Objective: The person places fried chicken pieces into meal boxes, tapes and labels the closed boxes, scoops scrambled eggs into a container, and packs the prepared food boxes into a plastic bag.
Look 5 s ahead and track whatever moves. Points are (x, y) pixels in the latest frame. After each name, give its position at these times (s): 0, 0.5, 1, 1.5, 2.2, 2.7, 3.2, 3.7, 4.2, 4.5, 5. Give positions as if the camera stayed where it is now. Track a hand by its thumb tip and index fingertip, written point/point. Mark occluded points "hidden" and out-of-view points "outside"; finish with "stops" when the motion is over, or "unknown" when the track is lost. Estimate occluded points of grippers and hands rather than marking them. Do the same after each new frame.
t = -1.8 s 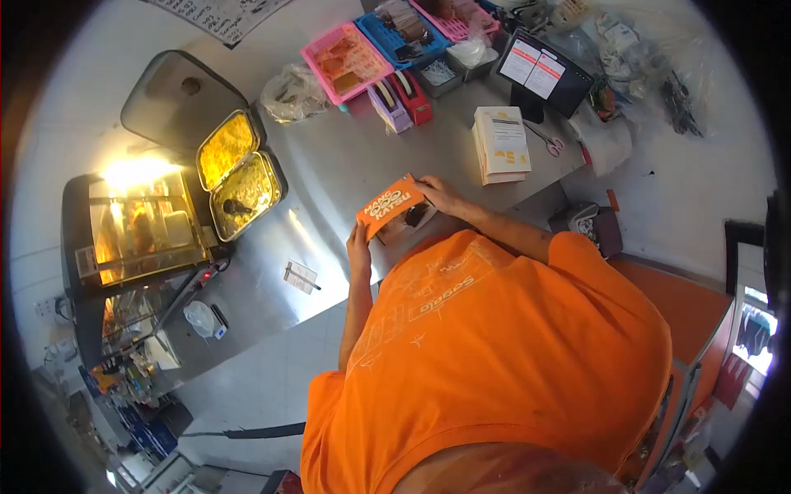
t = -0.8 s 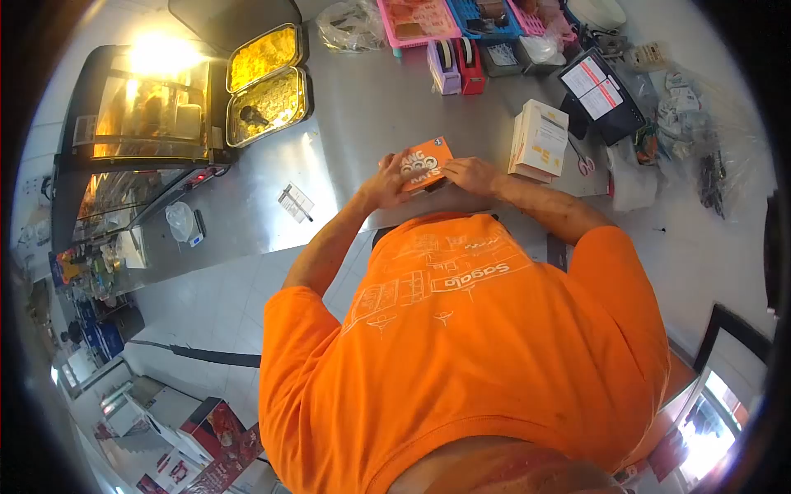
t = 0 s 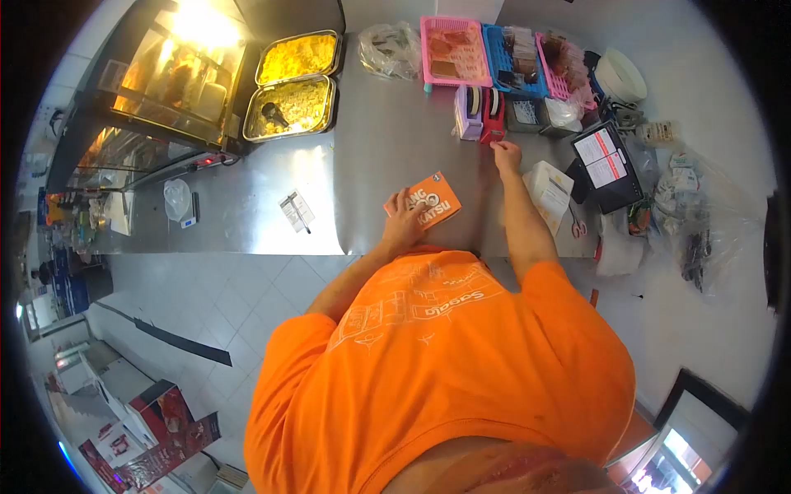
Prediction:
orange meal box: (429, 203) (403, 178) (397, 183) (432, 186) (432, 186) (426, 184) (443, 195) (433, 185) stops
white paper receipt: (297, 211) (297, 211) (297, 211) (298, 210) (429, 193) (425, 196) (442, 183) (430, 192) stops
black pen: (300, 217) (300, 217) (300, 217) (303, 225) (327, 178) stops
clear plastic bag: hidden hidden hidden hidden hidden hidden hidden (622, 255) (677, 291) (686, 315) (659, 333)
left hand: (424, 228)/(426, 205) (409, 210)/(400, 187) (404, 204)/(388, 186) (297, 216)/(273, 225) (424, 200)/(425, 186) (427, 204)/(433, 190) (484, 197)/(483, 180) (587, 247)/(590, 234) (652, 260)/(655, 249) (676, 298)/(680, 279) (635, 278)/(632, 281)
right hand: (493, 140)/(493, 142) (483, 148)/(482, 152) (414, 190)/(422, 192) (479, 151)/(488, 147) (490, 149)/(492, 153) (427, 174)/(432, 171) (611, 264)/(610, 265) (626, 262)/(627, 265) (690, 302)/(689, 303) (698, 353)/(695, 354) (677, 398)/(673, 402)

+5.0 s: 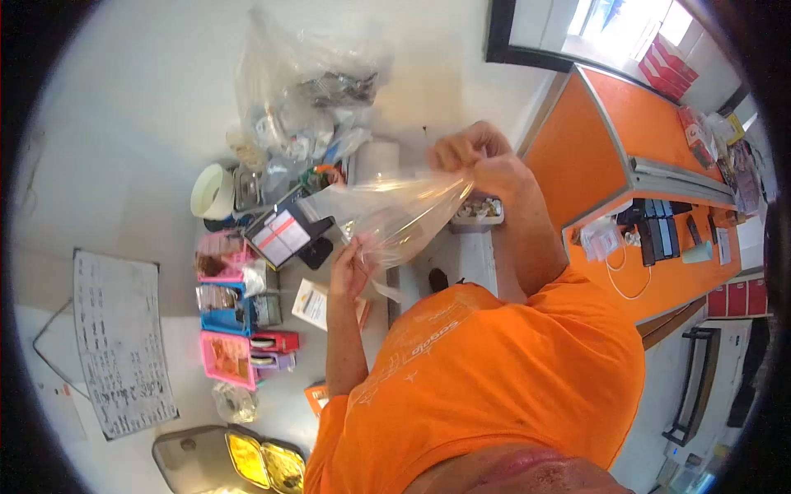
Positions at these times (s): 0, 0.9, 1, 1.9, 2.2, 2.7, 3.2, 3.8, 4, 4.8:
stack of white meal boxes: (316, 304) (316, 304) (316, 304) (316, 304) (316, 304) (316, 304) (316, 304) (316, 304) (322, 306) (334, 285)
clear plastic bag: (393, 216) (342, 384) (304, 391) (281, 454) (367, 397) (365, 395) (365, 371) (345, 373) stops
left hand: (354, 238)/(360, 238) (336, 400)/(332, 396) (308, 430)/(316, 438) (323, 491)/(321, 490) (398, 445)/(397, 437) (369, 441)/(372, 438) (362, 413)/(370, 418) (380, 368)/(365, 375) (352, 357)/(345, 364) (344, 309)/(335, 311)
right hand: (469, 175)/(483, 164) (342, 357)/(344, 350) (314, 336)/(318, 330) (282, 406)/(275, 403) (355, 356)/(356, 362) (345, 355)/(341, 352) (367, 359)/(357, 379) (337, 372)/(326, 372) (303, 308)/(297, 282) (324, 277)/(328, 290)

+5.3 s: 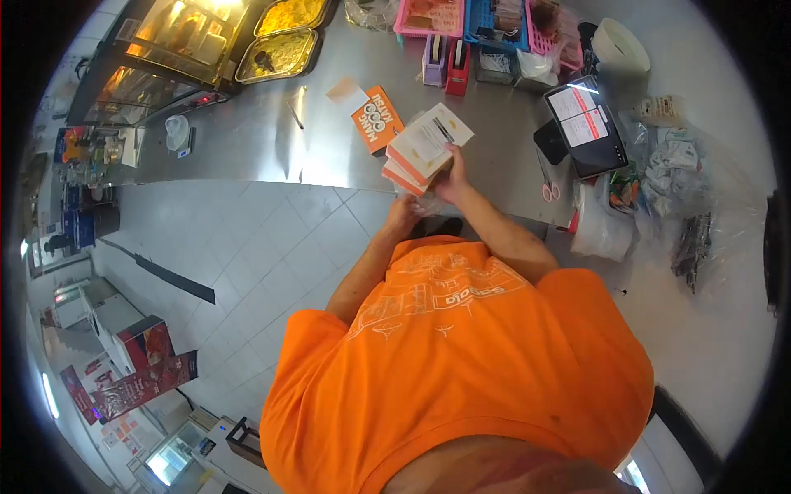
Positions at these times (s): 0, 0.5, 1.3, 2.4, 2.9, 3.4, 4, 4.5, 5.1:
stack of white meal boxes: (426, 147) (436, 156) (419, 164) (460, 153) (457, 153) (453, 163) (454, 168) (453, 165) (461, 169)
clear plastic bag: (420, 198) (416, 196) (401, 183) (448, 148) (459, 147) (456, 151) (450, 157) (460, 157) (453, 164)
left hand: (413, 198)/(419, 197) (393, 186)/(396, 191) (371, 169)/(371, 175) (470, 190)/(474, 152) (400, 192)/(387, 180) (416, 182)/(409, 173) (437, 164)/(406, 158) (429, 189)/(419, 136) (452, 149)/(462, 138)
right hand: (451, 146)/(429, 145) (454, 158)/(446, 153) (441, 168)/(447, 140) (475, 119)/(485, 122) (513, 105)/(520, 117) (487, 122)/(487, 129) (485, 121)/(482, 130) (460, 182)/(474, 131) (416, 149)/(430, 125)

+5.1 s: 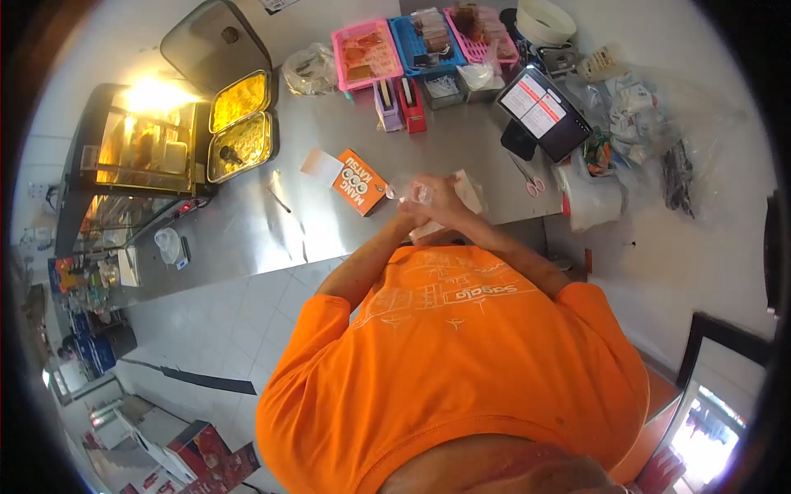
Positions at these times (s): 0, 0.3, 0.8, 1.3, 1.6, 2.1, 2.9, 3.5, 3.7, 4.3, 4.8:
stack of white meal boxes: (452, 204) (451, 175) (431, 159) (437, 165) (430, 161) (434, 162) (437, 170) (437, 170) (437, 170) (438, 172) (479, 167)
clear plastic bag: (442, 200) (440, 172) (428, 147) (429, 172) (424, 170) (439, 175) (432, 166) (431, 171) (430, 169) (440, 185) (476, 165)
thin white zip tie: hidden hidden hidden hidden hidden (442, 69) (444, 174) (432, 177) (432, 179) hidden hidden
left hand: (437, 186)/(441, 172) (412, 134)/(430, 128) (402, 118)/(423, 100) (430, 164)/(424, 157) (428, 174)/(423, 169) (434, 190)/(431, 168) (433, 177)/(433, 172) (432, 175)/(434, 174) (429, 175)/(432, 174) (428, 187)/(427, 181) (478, 176)/(469, 150)
right hand: (408, 203)/(413, 176) (495, 190)/(494, 178) (466, 156)/(466, 133) (443, 75)/(444, 76) (443, 82)/(444, 82) (445, 74)/(445, 74) (453, 175)/(452, 177) (439, 172)/(438, 172) (438, 177)/(438, 177) (449, 165)/(455, 164) (520, 172)/(530, 165)

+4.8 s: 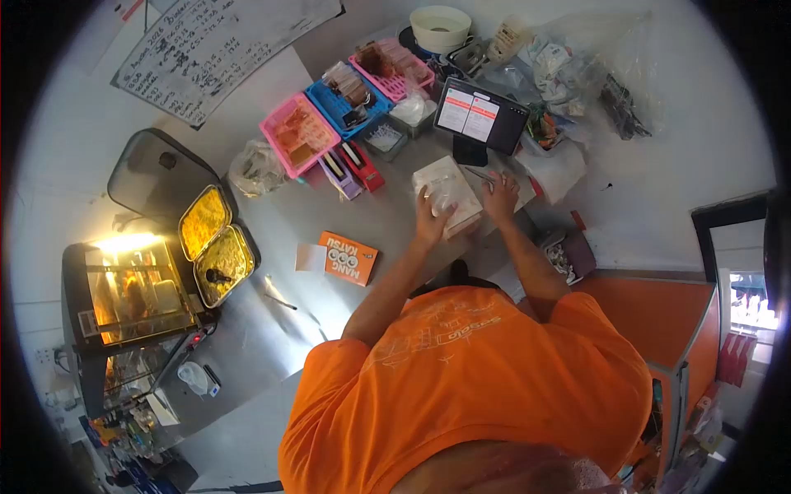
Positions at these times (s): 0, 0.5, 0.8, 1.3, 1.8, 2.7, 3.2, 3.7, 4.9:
white paper receipt: (310, 258) (310, 258) (310, 258) (310, 258) (309, 246) (340, 266) (341, 265) (337, 262) (345, 261)
left hand: (451, 207)/(431, 187) (387, 271)/(363, 251) (375, 270)/(365, 250) (372, 273)/(364, 254) (309, 257)/(270, 251) (347, 289)/(339, 280) (345, 284)/(327, 274) (348, 267)/(319, 260) (331, 278)/(311, 270)
right hand: (484, 183)/(490, 172) (484, 137)/(479, 116) (480, 129)/(475, 108) (463, 137)/(459, 122) (383, 181)/(383, 176) (381, 181)/(384, 178) (351, 276)/(364, 269) (374, 257)/(366, 246) (638, 75)/(645, 78)

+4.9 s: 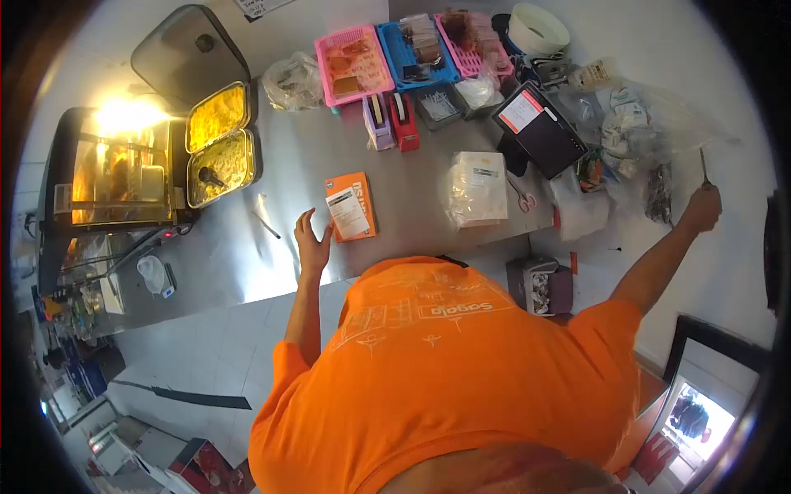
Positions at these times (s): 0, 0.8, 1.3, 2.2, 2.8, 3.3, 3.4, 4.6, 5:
stack of white meal boxes: (477, 189) (477, 189) (481, 201) (506, 200) stops
clear plastic bag: (472, 191) (472, 191) (480, 204) (519, 207) hidden hidden hidden (537, 257) (537, 257)
clear plastic bag: hidden hidden hidden (596, 219) (601, 243) (600, 344) (593, 348) (515, 358) hidden
black plastic spoon: (704, 168) (343, 194) (349, 213) (349, 213) hidden hidden hidden hidden hidden
left hand: (332, 225)/(315, 209) (351, 203)/(329, 191) (527, 282)/(523, 254) (572, 230)/(576, 198) (592, 235)/(607, 219) (604, 313)/(610, 303) (590, 322)/(590, 315) (538, 347)/(539, 337) (532, 344)/(531, 334)
right hand: (702, 185)/(705, 189) (469, 295)/(475, 271) (573, 390)/(578, 381) (591, 232)/(595, 227) (625, 246)/(620, 245) (625, 362)/(622, 362) (616, 377)/(613, 376) (549, 337)/(551, 331) (542, 331)/(541, 325)

